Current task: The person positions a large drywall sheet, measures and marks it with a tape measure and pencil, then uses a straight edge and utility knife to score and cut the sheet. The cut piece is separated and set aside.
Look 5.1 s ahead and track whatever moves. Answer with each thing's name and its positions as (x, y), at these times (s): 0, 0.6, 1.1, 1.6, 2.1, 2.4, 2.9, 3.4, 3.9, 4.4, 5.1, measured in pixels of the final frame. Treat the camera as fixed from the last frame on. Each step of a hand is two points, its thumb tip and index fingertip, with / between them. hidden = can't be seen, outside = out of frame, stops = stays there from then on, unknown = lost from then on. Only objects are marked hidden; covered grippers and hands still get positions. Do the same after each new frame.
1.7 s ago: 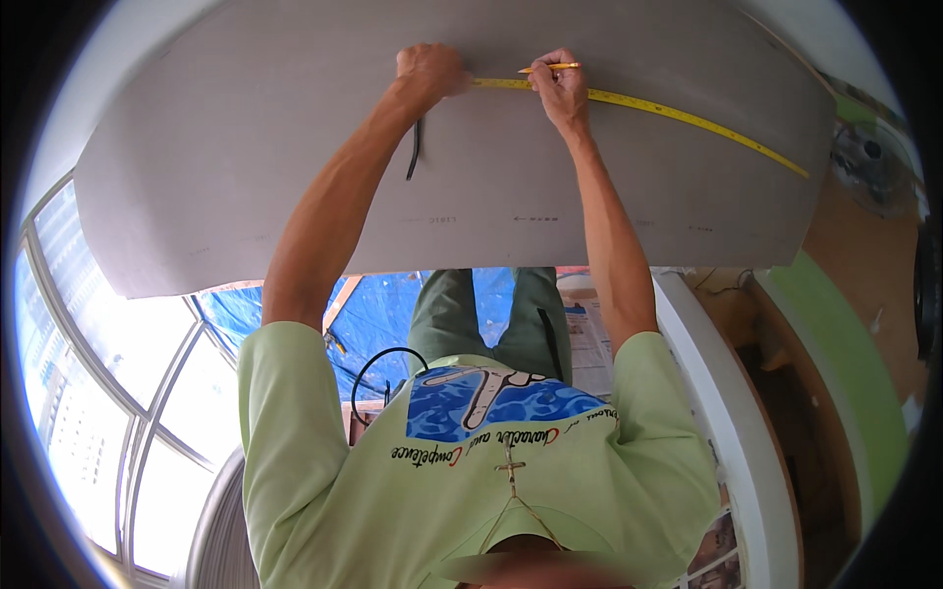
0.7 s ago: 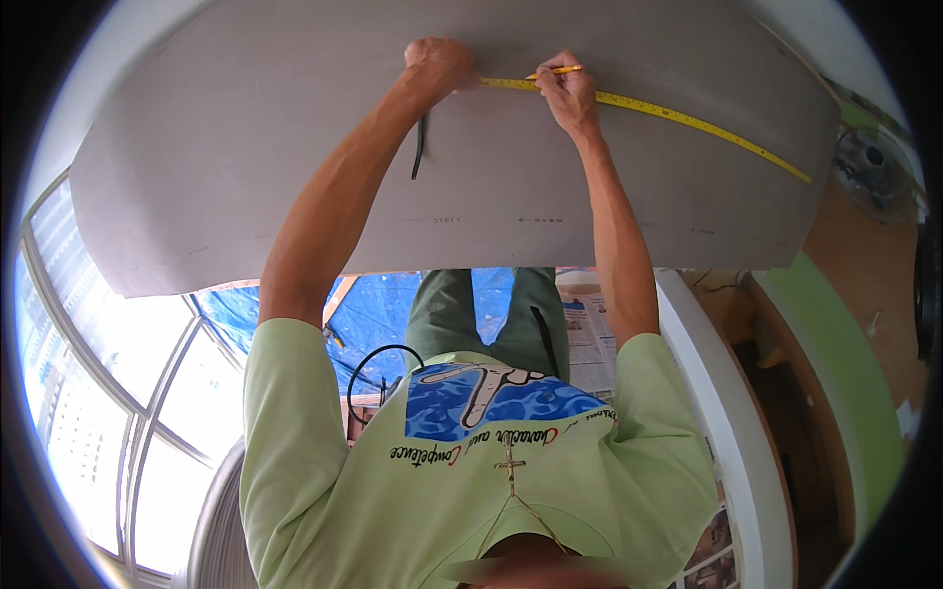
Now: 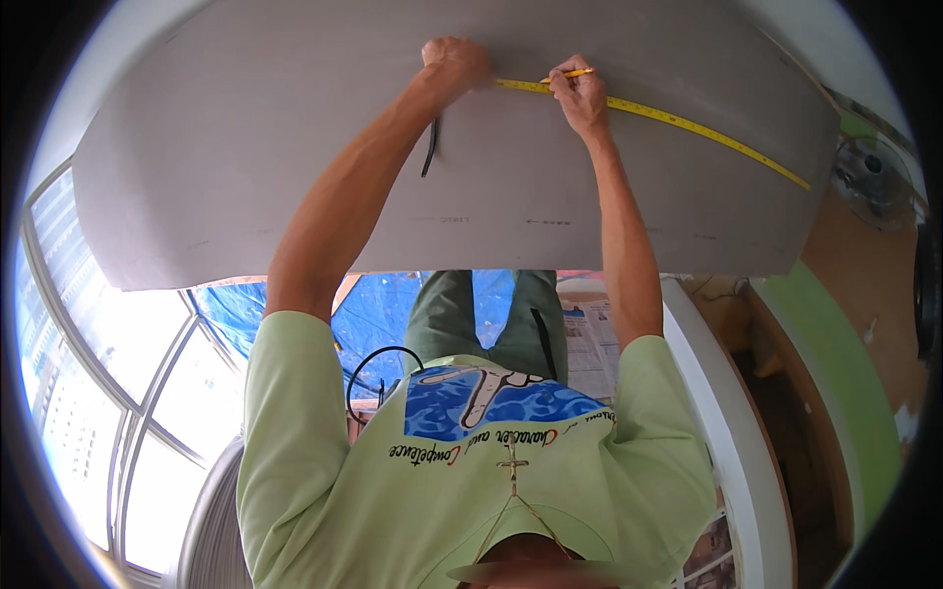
yellow tape measure: (474, 80) (473, 160) (419, 343) (402, 495) (466, 530) (535, 526) (494, 466) (467, 451) (447, 439) stops
yellow pencil: (570, 74) (637, 199) (517, 285) (461, 437) (368, 446) (367, 452) (368, 458) (367, 428) (367, 408) hidden hidden
thick wooden plank with holes: hidden (374, 412) (374, 412) (374, 412) (374, 412) (374, 412) (374, 412) (374, 412) (374, 412) (375, 407) (347, 455)
left hand: (482, 77)/(463, 82) (482, 164)/(466, 166) (422, 358)/(398, 323) (403, 511)/(386, 490) (455, 533)/(457, 524) (532, 528)/(536, 521) (497, 468)/(495, 459) (456, 452)/(467, 442) (441, 436)/(450, 438) (448, 432)/(456, 433) (424, 459)/(424, 459)
right hand: (553, 72)/(553, 78) (648, 182)/(633, 179) (494, 283)/(485, 256) (458, 447)/(445, 428) (376, 452)/(369, 438) (377, 456)/(372, 445) (376, 461)/(371, 453) (363, 416)/(362, 409) (373, 409)/(367, 403) (383, 401)/(369, 392) (352, 446)/(346, 434)

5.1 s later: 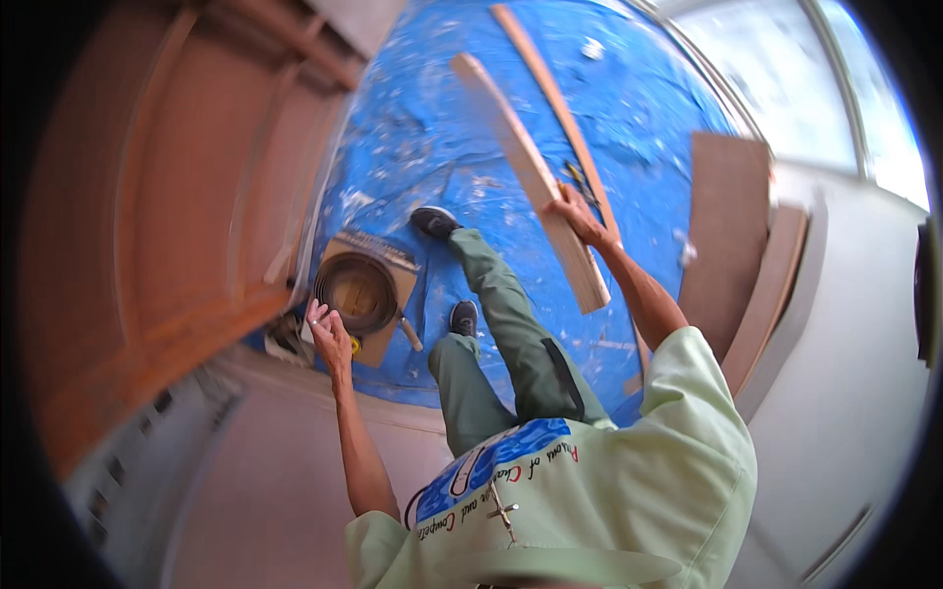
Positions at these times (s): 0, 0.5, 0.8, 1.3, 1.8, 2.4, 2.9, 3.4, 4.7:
thick wooden plank with holes: (536, 177) (697, 460) (708, 487) (718, 491) (723, 467) (720, 458) stops
left hand: (333, 316)/(316, 305) (611, 349)/(612, 332) (687, 447)/(689, 436) (713, 478)/(714, 461) (721, 454)/(722, 438) stops
right hand: (546, 208)/(548, 197) (671, 475)/(655, 453) (676, 494)/(672, 475) (702, 487)/(699, 476) (690, 475)/(682, 468) (696, 467)/(689, 459) (696, 456)/(687, 450) stops

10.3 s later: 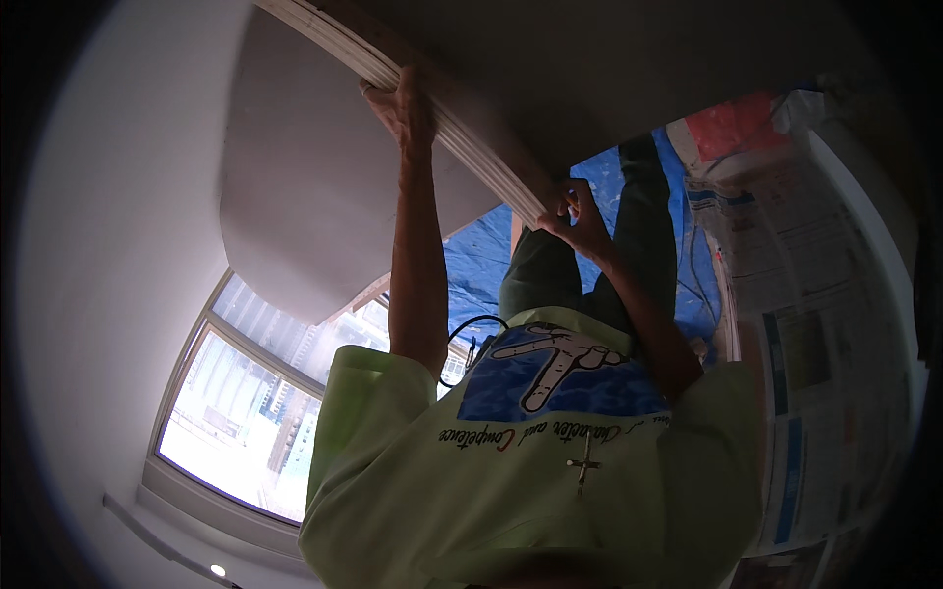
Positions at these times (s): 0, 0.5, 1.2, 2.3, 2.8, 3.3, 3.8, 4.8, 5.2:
yellow pencil: (570, 206) (605, 97) hidden (497, 123) (564, 193) hidden hidden (620, 154) (620, 194)
thick wooden plank with holes: (415, 94) (402, 78) (380, 65) (408, 91) (407, 99) (410, 93) (380, 60) (403, 107) (396, 256)
left hand: (414, 67)/(387, 70) (386, 64)/(379, 69) (399, 71)/(381, 81) (389, 69)/(376, 77) (390, 69)/(376, 77) (399, 69)/(384, 77) (401, 74)/(384, 83) (411, 91)/(390, 94) (367, 231)/(359, 209)
right hand: (545, 219)/(559, 191) (591, 96)/(591, 94) outside (497, 124)/(492, 117) (571, 202)/(573, 197) (505, 113)/(507, 111) outside (634, 158)/(631, 144) (629, 210)/(630, 203)

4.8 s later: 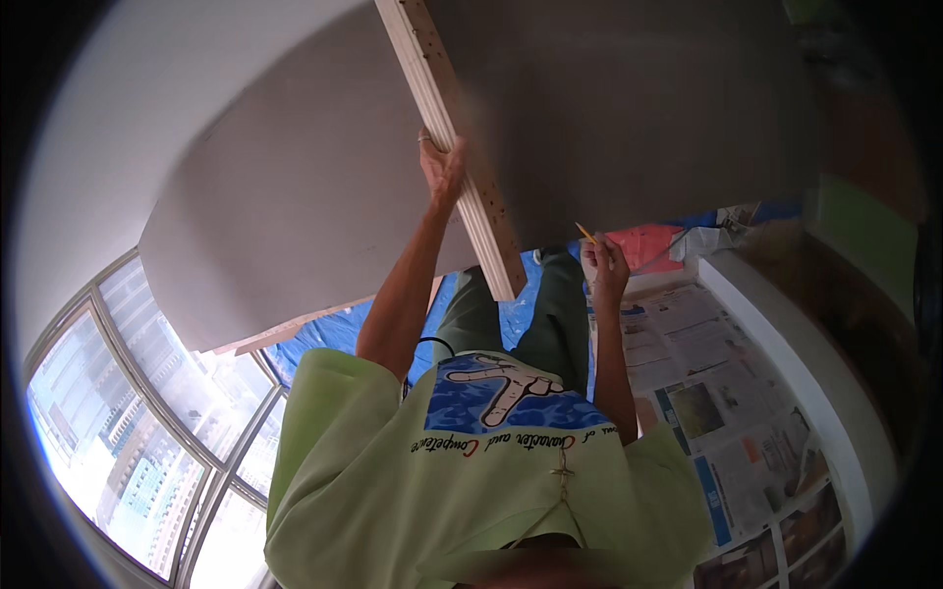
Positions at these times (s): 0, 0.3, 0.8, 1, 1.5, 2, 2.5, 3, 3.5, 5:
yellow pencil: (586, 234) (579, 263) (478, 382) (449, 406) (413, 409) hidden hidden hidden hidden (410, 534)
thick wooden plank with holes: (455, 144) (415, 229) (403, 367) (404, 390) (413, 414) (408, 415) (444, 432) (459, 421) stops
yellow-handled tin snips: hidden hidden (406, 380) (406, 380) (406, 380) (406, 380) (406, 380) (406, 380) (406, 380) (385, 425)
left hand: (465, 136)/(432, 131) (396, 223)/(382, 206) (380, 388)/(377, 374) (392, 409)/(389, 400) (422, 446)/(427, 435) (493, 446)/(504, 436) (470, 435)/(471, 434) (480, 442)/(480, 440) (481, 447)/(479, 444) (386, 495)/(390, 493)
right hand: (598, 237)/(594, 230) (583, 275)/(583, 271) (482, 417)/(482, 373) (467, 434)/(455, 400) (425, 425)/(420, 401) (404, 413)/(389, 404) (440, 432)/(428, 426) (452, 411)/(441, 410) (412, 375)/(418, 374) (416, 535)/(415, 532)

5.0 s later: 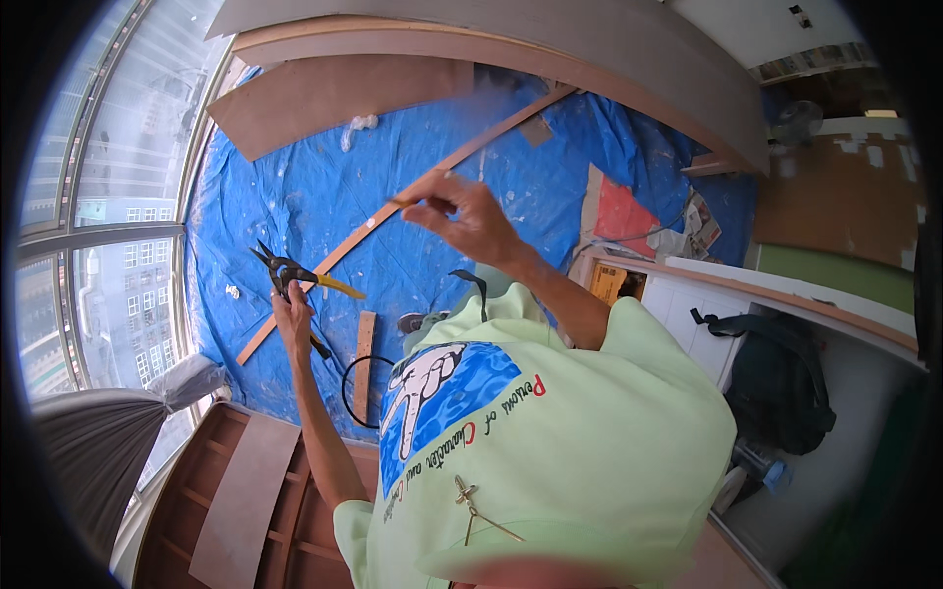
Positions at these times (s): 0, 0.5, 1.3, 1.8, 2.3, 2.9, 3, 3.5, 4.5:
yellow-handled tin snips: (298, 284) (445, 95) (679, 124) (668, 173) (637, 179) (614, 193) (608, 196) (610, 205) (585, 190)
large gray drywall sheet: (575, 27) (575, 27) (575, 27) (575, 27) (575, 27) (581, 41) (580, 38) (581, 30) (613, 30)
left hand: (296, 275)/(300, 285) (522, 59)/(513, 71) (691, 42)/(691, 53) (702, 79)/(694, 92) (576, 59)/(563, 66) (549, 63)/(544, 70) (553, 61)/(547, 68) (571, 61)/(558, 67) (605, 66)/(601, 67)

